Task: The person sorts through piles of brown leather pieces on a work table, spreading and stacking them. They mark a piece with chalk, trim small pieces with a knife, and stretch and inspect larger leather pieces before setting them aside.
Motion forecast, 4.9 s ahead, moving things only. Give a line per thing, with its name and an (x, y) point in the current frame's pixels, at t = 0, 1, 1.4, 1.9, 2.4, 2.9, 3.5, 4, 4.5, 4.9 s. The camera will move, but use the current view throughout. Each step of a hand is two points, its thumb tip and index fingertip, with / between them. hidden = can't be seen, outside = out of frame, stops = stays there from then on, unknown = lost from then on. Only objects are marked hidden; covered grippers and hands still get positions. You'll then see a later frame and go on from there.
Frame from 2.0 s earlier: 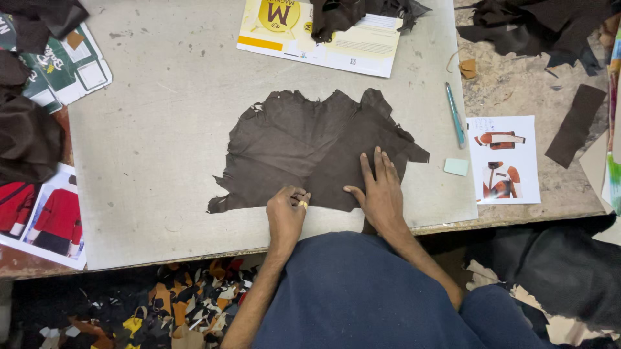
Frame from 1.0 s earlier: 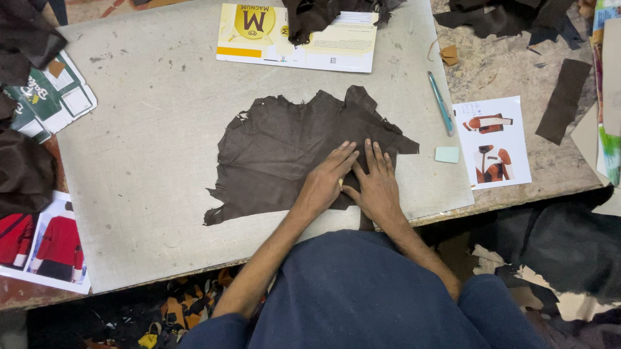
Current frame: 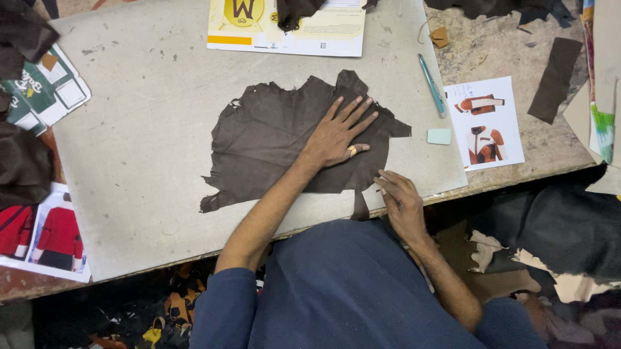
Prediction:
teal cutting knife: (432, 85) (432, 85) (432, 85) (432, 85) (432, 85) (429, 79) (408, 134) (365, 163) (357, 160) (401, 107)
left hand: (370, 151)/(376, 113) (268, 204)/(267, 193) (313, 188)/(313, 170) (300, 186)/(303, 174) (341, 147)/(362, 120) (324, 177)/(367, 120) (324, 174)/(378, 116) (330, 157)/(373, 116) (330, 151)/(376, 112) (315, 179)/(370, 118)
right hand: (382, 191)/(375, 180) (319, 177)/(311, 152) (322, 176)/(314, 151) (322, 182)/(320, 146) (323, 184)/(328, 162) (423, 81)/(430, 68) (410, 140)/(401, 134) (350, 182)/(340, 179) (346, 183)/(336, 180) (390, 126)/(383, 124)

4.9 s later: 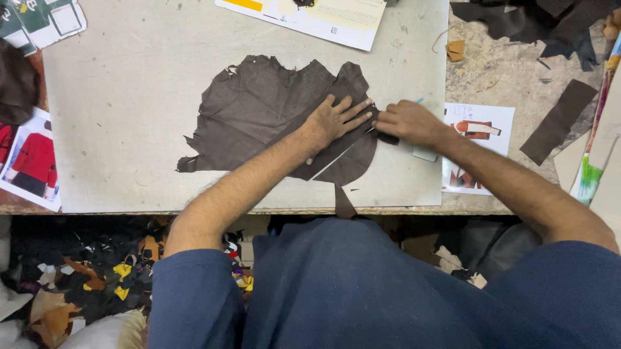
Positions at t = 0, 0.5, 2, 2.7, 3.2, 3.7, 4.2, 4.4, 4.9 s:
teal cutting knife: (400, 112) (385, 165) (462, 87) (353, 82) (400, 151) (392, 81) (369, 103) (368, 101) (402, 107)
curved brown leather offcut with tail: (349, 167) (350, 163) (365, 198) stops
left hand: (300, 163)/(368, 115) (301, 155)/(370, 109) (311, 159)/(372, 116) (348, 123)/(345, 85) (356, 130)/(342, 85) (360, 125)/(354, 87) (357, 126)/(357, 97) (358, 126)/(357, 95) (363, 126)/(358, 92)
right hand: (386, 129)/(380, 124) (382, 170)/(378, 162) (442, 96)/(437, 89) (354, 81)/(353, 70) (403, 163)/(397, 142) (391, 80)/(379, 70) (367, 101)/(370, 91) (360, 120)/(364, 93) (410, 114)/(404, 109)

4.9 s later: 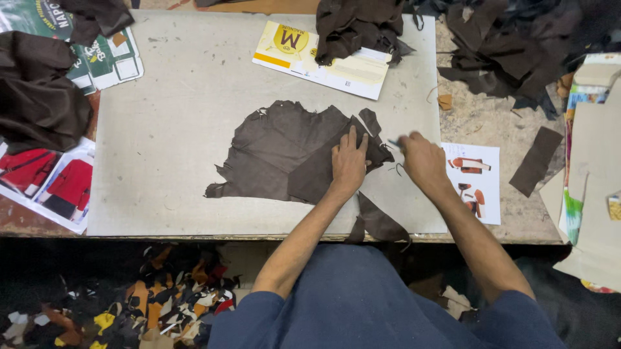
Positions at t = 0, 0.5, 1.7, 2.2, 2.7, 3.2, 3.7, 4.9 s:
rectangular brown leather panel: (333, 165) (333, 165) (333, 165) (333, 165) (333, 165) (333, 165) (330, 164) outside
teal cutting knife: (403, 148) (336, 153) (400, 105) (302, 193) (302, 226) (328, 200) (367, 184) (367, 184)
small crooked brown leather scrap: (371, 122) (371, 122) (400, 125) (394, 124) stops
left hand: (369, 165)/(365, 136) (316, 196)/(311, 175) (319, 195)/(312, 178) (300, 162)/(305, 159) (302, 170)/(309, 162) (299, 158)/(305, 159) (299, 159)/(302, 156) (273, 188)/(263, 157)
right hand: (410, 154)/(404, 150) (344, 155)/(325, 151) (400, 106)/(386, 102) (301, 194)/(303, 183) (297, 213)/(297, 204) (325, 199)/(307, 189) (368, 147)/(371, 139) outside

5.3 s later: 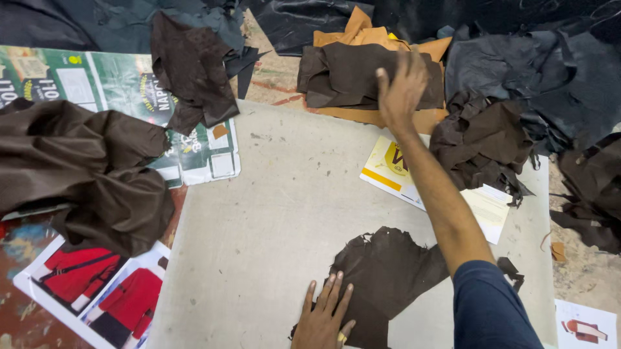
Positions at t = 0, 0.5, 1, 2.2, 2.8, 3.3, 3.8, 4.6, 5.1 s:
ragged dark brown leather hide: (376, 279) (356, 276) (363, 292) (374, 266) (374, 266) (374, 266) (374, 266) (374, 275) (380, 279)
pale green chalk block: outside outside outside (385, 74) (377, 70) (407, 79) (448, 301) (468, 327) (468, 327)
left hand: (355, 323)/(348, 286) (343, 315)/(344, 280) outside/(410, 317) (380, 97)/(361, 35) (381, 106)/(361, 41) (382, 105)/(362, 39) (371, 146)/(372, 109) (430, 334)/(457, 318) (387, 304)/(382, 267)
right hand: (375, 67)/(402, 42) (344, 144)/(345, 106) outside/(508, 337) (379, 74)/(387, 61) (389, 73)/(380, 63) (412, 82)/(407, 75) (445, 299)/(449, 289) (433, 342)/(442, 330) outside/(455, 323)

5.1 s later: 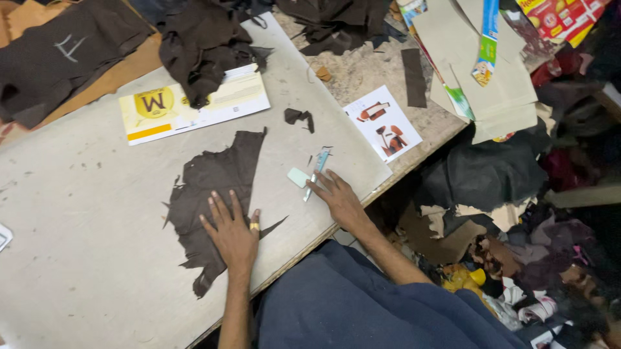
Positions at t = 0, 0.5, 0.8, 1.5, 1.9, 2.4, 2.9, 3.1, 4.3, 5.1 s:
teal cutting knife: (317, 172) (317, 172) (317, 172) (321, 179) (320, 179) (320, 180) (319, 180) (320, 179) (213, 246) (301, 229)
left hand: (257, 211)/(230, 191) (221, 220)/(204, 212) (218, 220)/(199, 212) (199, 260)/(196, 272) (191, 272)/(188, 281) (188, 276)/(184, 282) (191, 273)/(187, 278) (192, 271)/(187, 277) (194, 258)/(169, 253) (190, 254)/(179, 232)
right hand: (333, 196)/(309, 180) (322, 199)/(307, 181) (322, 199)/(308, 181) (323, 181)/(313, 175) (321, 184)/(309, 180) (320, 185)/(308, 182) (318, 186)/(307, 182) (318, 186)/(307, 181) (220, 246)/(201, 241) (310, 224)/(287, 227)

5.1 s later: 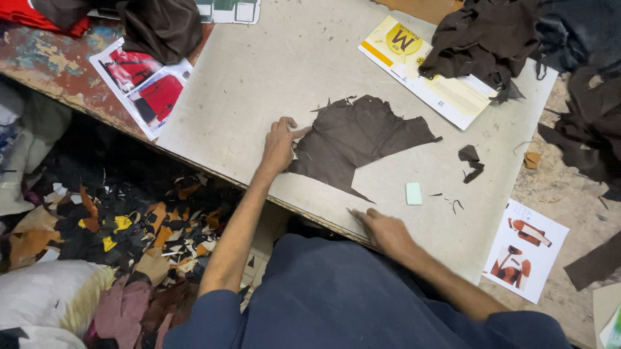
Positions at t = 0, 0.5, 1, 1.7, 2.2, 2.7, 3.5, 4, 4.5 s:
ragged dark brown leather hide: (349, 141) (349, 141) (349, 141) (349, 141) (349, 141) (349, 141) (349, 141) (356, 136) (327, 148)
teal cutting knife: (367, 221) (360, 165) (432, 147) (333, 128) (434, 86) (388, 117) (421, 190) (457, 137) (399, 172)
forked brown leather offcut: (289, 160) (258, 150) (252, 142) stops
jagged tapered brown leather offcut: hidden hidden hidden hidden hidden (416, 123) (416, 123) (430, 134) (432, 136)
left hand: (295, 145)/(307, 126) (270, 159)/(268, 138) (338, 182)/(338, 152) (322, 156)/(305, 101) (320, 155)/(303, 104) (374, 115)/(369, 105) (368, 120)/(364, 110) (341, 136)/(334, 128) (300, 169)/(284, 145)
right hand: (370, 229)/(356, 210) (349, 180)/(337, 176) (421, 155)/(411, 149) (321, 149)/(315, 143) (414, 101)/(404, 94) (387, 118)/(387, 107) (424, 199)/(420, 185) (461, 146)/(459, 131) (375, 177)/(374, 175)

